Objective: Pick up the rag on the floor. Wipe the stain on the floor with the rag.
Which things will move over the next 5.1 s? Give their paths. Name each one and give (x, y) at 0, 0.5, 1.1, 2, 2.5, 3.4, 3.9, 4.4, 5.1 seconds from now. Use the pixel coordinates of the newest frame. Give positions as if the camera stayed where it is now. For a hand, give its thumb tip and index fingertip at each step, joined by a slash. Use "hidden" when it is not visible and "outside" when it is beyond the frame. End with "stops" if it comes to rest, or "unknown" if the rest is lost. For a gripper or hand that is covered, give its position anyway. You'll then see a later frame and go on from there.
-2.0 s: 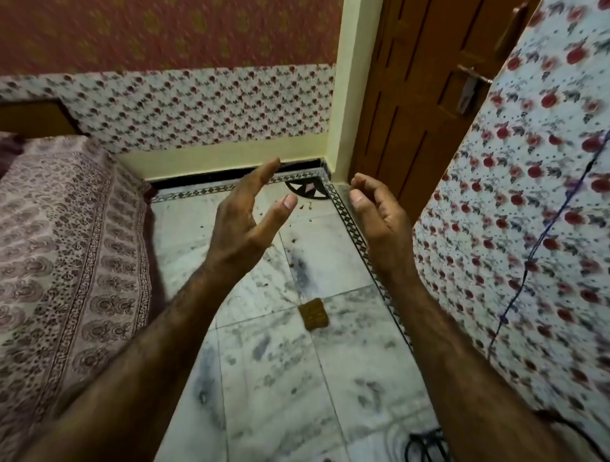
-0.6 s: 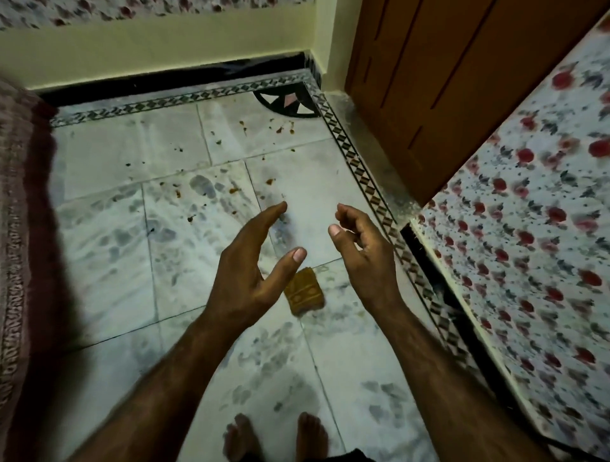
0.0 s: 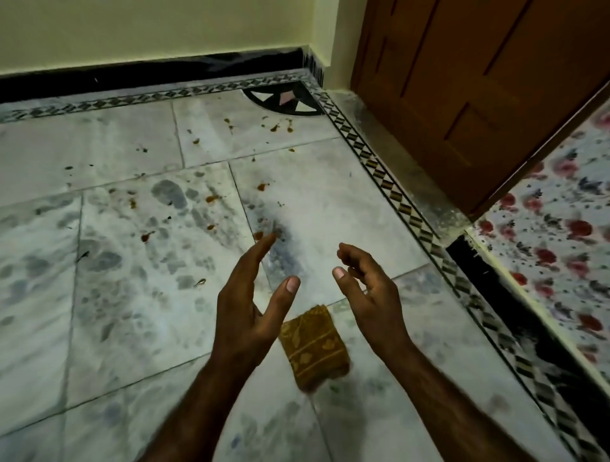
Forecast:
mustard yellow patterned rag: (314, 348) (314, 348) (307, 343) (311, 295) (298, 300) (294, 252) (281, 239) (302, 217) (267, 220)
left hand: (293, 276)/(274, 232) (302, 315)/(281, 273) (288, 360)/(265, 318) (257, 348)/(252, 334) (261, 375)/(251, 323) (271, 332)/(245, 281) (267, 306)/(241, 255) (238, 280)/(236, 263) (264, 278)/(232, 241)
right hand: (338, 268)/(339, 244) (315, 303)/(318, 280) (293, 351)/(305, 318) (294, 309)/(310, 297) (304, 330)/(311, 297) (280, 271)/(283, 257) (277, 250)/(276, 236) (296, 227)/(299, 211) (259, 235)/(255, 221)

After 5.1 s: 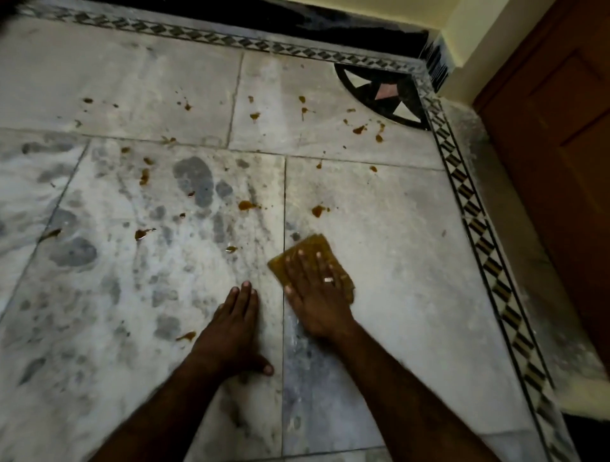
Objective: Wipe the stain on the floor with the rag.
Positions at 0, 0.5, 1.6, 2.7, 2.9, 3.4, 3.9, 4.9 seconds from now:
mustard yellow patterned rag: (311, 274) (305, 254) (201, 287) (162, 249) (86, 247) (70, 247) (108, 249) (200, 230)
left hand: (277, 369)/(252, 285) (274, 350)/(242, 272) (183, 349)/(126, 291) (117, 344)/(46, 294) (103, 343)/(52, 292) (89, 325)/(8, 289) (67, 328)/outside (180, 291)/(121, 244)
right hand: (292, 290)/(293, 263) (284, 263)/(290, 237) (179, 308)/(178, 273) (144, 264)/(152, 235) (60, 265)/(65, 233) (59, 272)/(50, 248) (105, 277)/(96, 255) (182, 250)/(178, 221)

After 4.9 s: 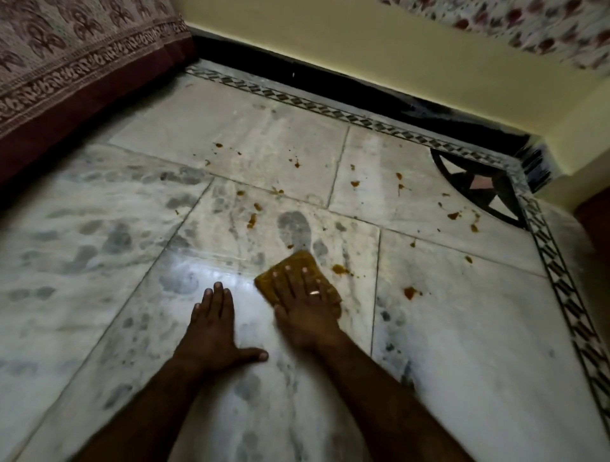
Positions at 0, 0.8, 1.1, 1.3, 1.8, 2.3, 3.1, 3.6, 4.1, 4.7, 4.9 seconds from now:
mustard yellow patterned rag: (297, 288) (408, 321) (464, 346) (414, 302) (423, 314) (432, 373) (451, 288) (460, 293) (455, 300) (456, 295) (468, 288)
left hand: (273, 351)/(224, 284) (368, 369)/(337, 304) (388, 382)/(358, 304) (394, 381)/(358, 305) (373, 379)/(356, 306) (363, 377)/(354, 311) (408, 318)/(394, 268) (427, 308)/(404, 257) (425, 308)/(404, 258) (434, 306)/(435, 273) (456, 288)/(448, 279)
right hand: (277, 304)/(277, 273) (390, 321)/(397, 295) (446, 341)/(454, 321) (392, 300)/(400, 274) (400, 314)/(406, 290) (416, 389)/(412, 344) (436, 296)/(437, 275) (449, 311)/(450, 285) (458, 331)/(450, 306) (464, 318)/(454, 316) (473, 287)/(479, 296)

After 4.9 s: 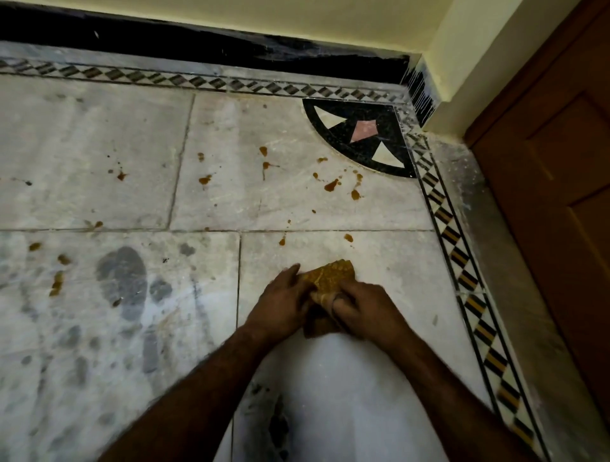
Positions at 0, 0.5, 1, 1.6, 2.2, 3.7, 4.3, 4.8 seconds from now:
mustard yellow patterned rag: (329, 292) (340, 281) (333, 301) (339, 301) (321, 293) (307, 225) (369, 230) (370, 203)
left hand: (317, 297)/(316, 280) (325, 245)/(328, 262) (321, 298)/(318, 249) (326, 280)/(315, 272) (279, 294)/(259, 266) (264, 254)/(256, 229) (278, 246)/(264, 231) (296, 237)/(280, 208)
right hand: (329, 296)/(337, 304) (346, 327)/(342, 272) (359, 289)/(367, 247) (356, 279)/(363, 262) (312, 311)/(328, 284) (291, 235)/(297, 209) (354, 234)/(366, 213) (356, 204)/(367, 190)

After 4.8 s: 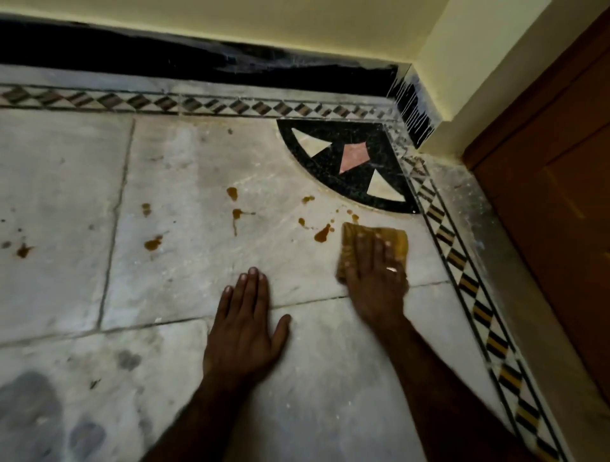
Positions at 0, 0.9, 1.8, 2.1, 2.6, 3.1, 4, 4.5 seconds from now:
mustard yellow patterned rag: (373, 256) (294, 248) (255, 231) (223, 224) (253, 243) (272, 226) (242, 334) (213, 376)
left hand: (285, 317)/(260, 276) (283, 318)/(252, 277) (258, 317)/(221, 282) (257, 315)/(217, 280) (257, 315)/(212, 279) (254, 310)/(211, 274) (203, 382)/(174, 346) outside/(130, 425)
right hand: (357, 260)/(367, 237) (280, 267)/(280, 237) (241, 254)/(238, 222) (203, 246)/(202, 215) (246, 273)/(237, 240) (260, 244)/(257, 211) (221, 373)/(219, 327) (210, 416)/(195, 370)

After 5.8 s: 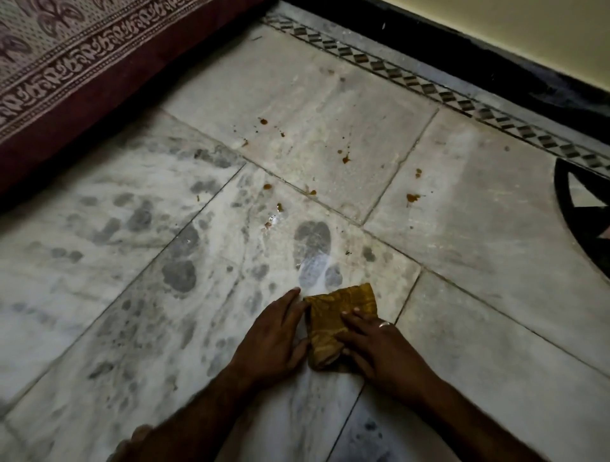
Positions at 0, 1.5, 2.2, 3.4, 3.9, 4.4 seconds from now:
mustard yellow patterned rag: (341, 324) (327, 273) (325, 272) (352, 241) (312, 261) (328, 286)
left hand: (309, 337)/(303, 298) (322, 261)/(302, 251) (285, 266)/(295, 258) (277, 292)/(328, 259) (306, 275)/(327, 245) (328, 286)/(331, 248)
right hand: (344, 350)/(335, 337) (355, 267)/(340, 248) (367, 239)/(377, 211) (379, 207)/(384, 209) (311, 286)/(311, 264) (348, 274)/(345, 260)

